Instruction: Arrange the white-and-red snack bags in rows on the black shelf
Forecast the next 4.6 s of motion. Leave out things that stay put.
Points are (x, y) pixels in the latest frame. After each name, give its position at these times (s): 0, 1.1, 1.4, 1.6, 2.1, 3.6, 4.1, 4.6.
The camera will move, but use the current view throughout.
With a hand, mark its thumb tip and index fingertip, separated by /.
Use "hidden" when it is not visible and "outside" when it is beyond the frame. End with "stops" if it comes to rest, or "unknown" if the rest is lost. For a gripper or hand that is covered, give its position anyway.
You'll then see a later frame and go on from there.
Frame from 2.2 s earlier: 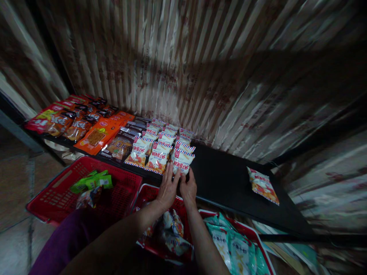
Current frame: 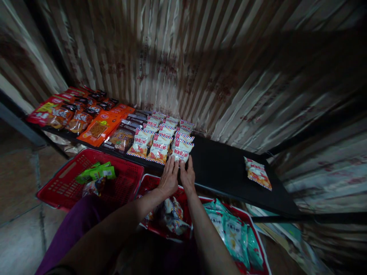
white-and-red snack bag: hidden hidden hidden hidden hidden hidden (150, 210) (161, 209)
left hand: (174, 176)/(178, 161) (163, 177)/(164, 162) (162, 173)/(161, 161) (163, 172)/(162, 160) (161, 171)/(161, 160) (143, 207)/(148, 203) (145, 206)/(147, 205) (162, 189)/(162, 190)
right hand: (183, 161)/(190, 156) (175, 166)/(179, 156) (161, 165)/(163, 156) (161, 164)/(162, 156) (162, 167)/(163, 160) (149, 215)/(150, 202) (150, 213)/(149, 205) unknown

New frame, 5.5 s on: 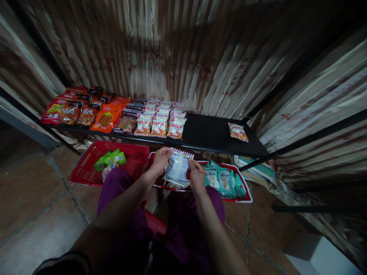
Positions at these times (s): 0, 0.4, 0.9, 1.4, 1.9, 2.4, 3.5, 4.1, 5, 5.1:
white-and-red snack bag: (178, 167) (180, 168) (177, 167) (175, 162) (179, 163) (181, 166) (176, 170) (177, 173) (176, 160) (175, 158)
left hand: (174, 151)/(172, 154) (176, 155)/(175, 158) (177, 158)/(176, 160) (176, 156)/(174, 158) (172, 154)/(176, 158) (168, 155)/(168, 155) (168, 153)/(168, 158) (172, 156)/(173, 160) (172, 165)/(171, 166) (171, 163)/(170, 164)
right hand: (189, 158)/(186, 163) (191, 158)/(187, 161) (188, 162)/(191, 154) (181, 167)/(180, 159) (175, 170)/(180, 159) (185, 171)/(186, 169) (182, 179)/(183, 175) (188, 162)/(188, 163) (190, 162)/(185, 162) (186, 166)/(182, 166)

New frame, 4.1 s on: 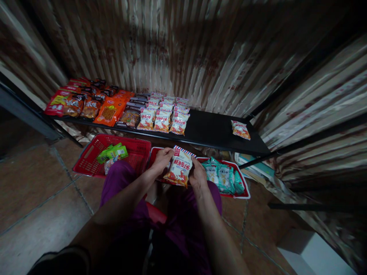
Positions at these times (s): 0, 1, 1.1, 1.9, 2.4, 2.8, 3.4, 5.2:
white-and-red snack bag: (179, 167) (179, 154) (178, 152) (177, 154) (176, 155) (178, 154) (180, 156) (201, 154)
left hand: (175, 151)/(176, 155) (175, 158)/(173, 160) (173, 157)/(172, 158) (174, 158)/(173, 157) (174, 159)/(172, 157) (175, 158)/(173, 156) (176, 161)/(176, 159) (198, 159)/(196, 159)
right hand: (191, 156)/(190, 158) (192, 157)/(187, 157) (188, 161)/(184, 161) (183, 165)/(184, 163) (181, 167)/(181, 165) (182, 166)/(182, 163) (185, 169)/(185, 165) (208, 165)/(205, 163)

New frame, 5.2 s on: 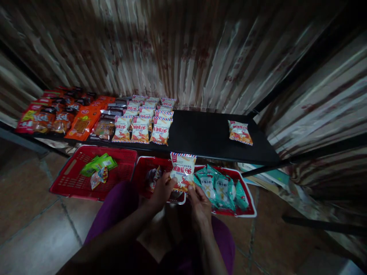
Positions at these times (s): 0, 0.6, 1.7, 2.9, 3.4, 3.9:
white-and-red snack bag: (182, 171) (171, 174) (188, 155) (194, 123) (189, 108) (187, 105)
left hand: (177, 180)/(177, 178) (171, 179)/(173, 174) (186, 164)/(186, 164) (186, 131)/(183, 126) (184, 117)/(183, 110) (183, 113)/(181, 109)
right hand: (190, 187)/(190, 181) (186, 183)/(186, 176) (197, 168)/(195, 166) (198, 135)/(199, 133) (192, 117)/(193, 117) unknown

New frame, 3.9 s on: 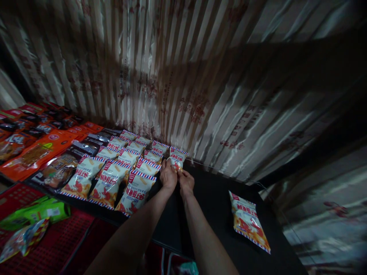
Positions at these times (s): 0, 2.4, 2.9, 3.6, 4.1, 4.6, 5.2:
left hand: (172, 167)/(170, 160) (155, 164)/(154, 160) (156, 172)/(160, 167) (138, 243)/(149, 237) outside unknown

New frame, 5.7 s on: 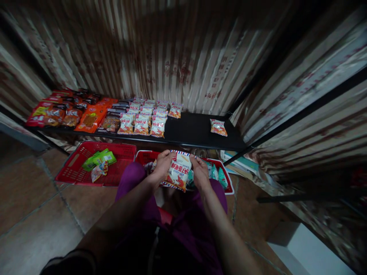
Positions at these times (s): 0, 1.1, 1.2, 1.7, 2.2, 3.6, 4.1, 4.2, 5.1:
white-and-red snack bag: (178, 170) (181, 162) (182, 162) (183, 158) (186, 167) (178, 170) (179, 173) (179, 174) (184, 172)
left hand: (176, 153)/(172, 158) (173, 143)/(170, 150) (174, 144)/(172, 150) (180, 164)/(179, 161) (181, 171)/(179, 166) (175, 173)/(177, 160) (176, 163)/(178, 163) (174, 161)/(177, 162) (183, 174)/(182, 165)
right hand: (190, 155)/(188, 159) (183, 175)/(183, 168) (183, 173)/(184, 167) (187, 168)/(186, 163) (197, 156)/(197, 157) (192, 156)/(190, 157) (187, 159)/(186, 160) (187, 159)/(186, 160) (194, 157)/(194, 159)

